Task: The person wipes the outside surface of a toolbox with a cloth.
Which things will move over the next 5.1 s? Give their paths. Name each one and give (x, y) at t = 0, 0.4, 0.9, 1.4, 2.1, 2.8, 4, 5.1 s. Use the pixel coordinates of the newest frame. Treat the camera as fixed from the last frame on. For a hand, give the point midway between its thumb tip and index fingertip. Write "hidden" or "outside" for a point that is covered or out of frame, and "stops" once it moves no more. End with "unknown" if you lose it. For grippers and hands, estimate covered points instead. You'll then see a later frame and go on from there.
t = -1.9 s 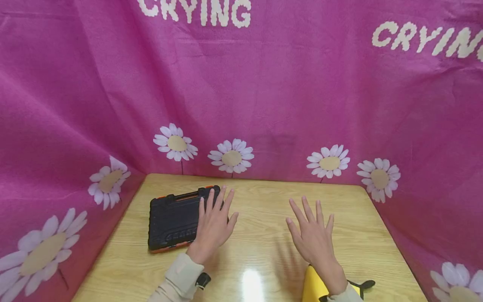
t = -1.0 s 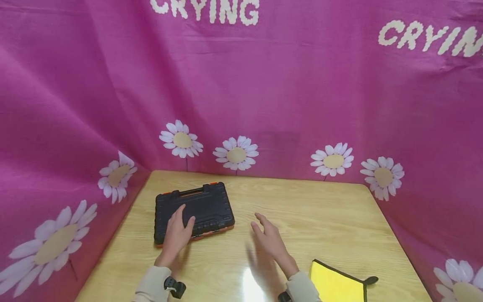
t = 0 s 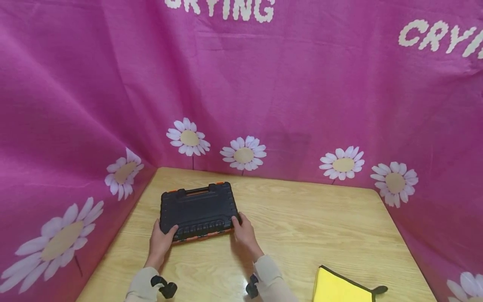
black toolbox with orange latches: (199, 212) (200, 212) (199, 213) (201, 215) (210, 213) (227, 213) (253, 227) (265, 236)
left hand: (171, 219) (173, 219) (172, 219) (174, 220) (181, 217) (198, 216) (223, 225) (234, 233)
right hand: (239, 211) (238, 208) (239, 209) (240, 212) (249, 212) (268, 216) (295, 236) (307, 248)

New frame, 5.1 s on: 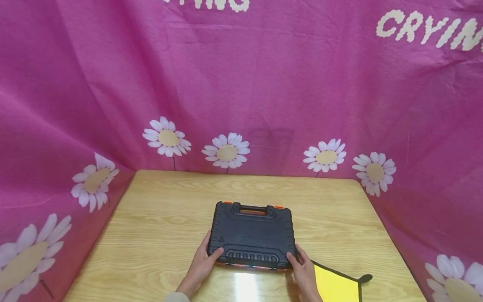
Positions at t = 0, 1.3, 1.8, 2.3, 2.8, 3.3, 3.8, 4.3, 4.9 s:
yellow cloth with black trim: (334, 287) (334, 287) (332, 279) (331, 271) (309, 253) (286, 228) (259, 219) (238, 218) (230, 223)

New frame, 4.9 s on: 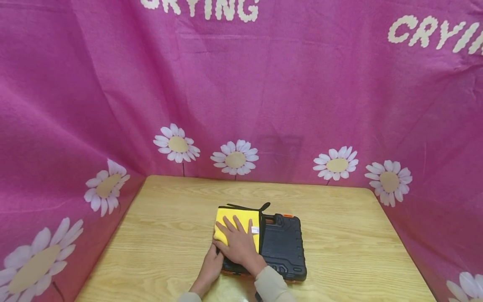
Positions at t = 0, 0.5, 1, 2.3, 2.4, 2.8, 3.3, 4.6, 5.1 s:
yellow cloth with black trim: (238, 230) (244, 228) (262, 227) (292, 236) (291, 236) (287, 237) (263, 235) (233, 240) (233, 242)
right hand: (219, 228) (225, 226) (243, 223) (274, 225) (273, 226) (268, 227) (245, 228) (217, 233) (214, 238)

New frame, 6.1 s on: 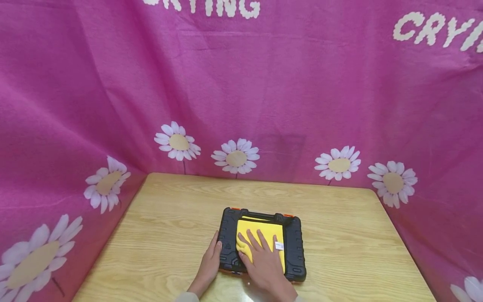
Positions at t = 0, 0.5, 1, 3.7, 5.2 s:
yellow cloth with black trim: (260, 244) (285, 247) (295, 249) (241, 252) (237, 207)
right hand: (242, 239) (265, 239) (281, 236) (233, 252) (231, 201)

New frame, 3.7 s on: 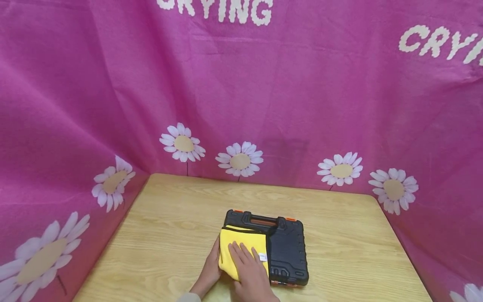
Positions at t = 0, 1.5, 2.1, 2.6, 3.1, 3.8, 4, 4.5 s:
yellow cloth with black trim: (244, 254) (241, 209) (246, 209) (258, 210) (270, 211) (277, 215) (281, 215) (294, 216)
right hand: (236, 255) (235, 203) (242, 208) (255, 210) (269, 213) (279, 213) (283, 212) (294, 215)

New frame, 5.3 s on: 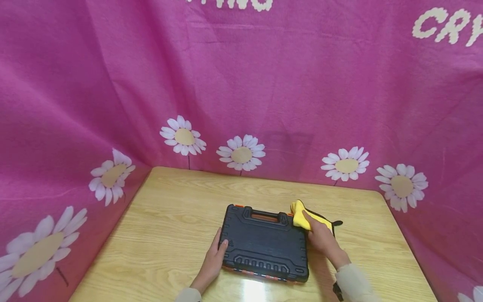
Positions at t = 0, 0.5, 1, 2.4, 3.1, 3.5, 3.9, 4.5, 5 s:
yellow cloth with black trim: (311, 221) (312, 228) (315, 239) (319, 269) (306, 263) (283, 263) (245, 267) stops
right hand: (307, 217) (309, 223) (311, 233) (312, 266) (297, 259) (270, 259) (228, 274) (232, 275) (234, 275)

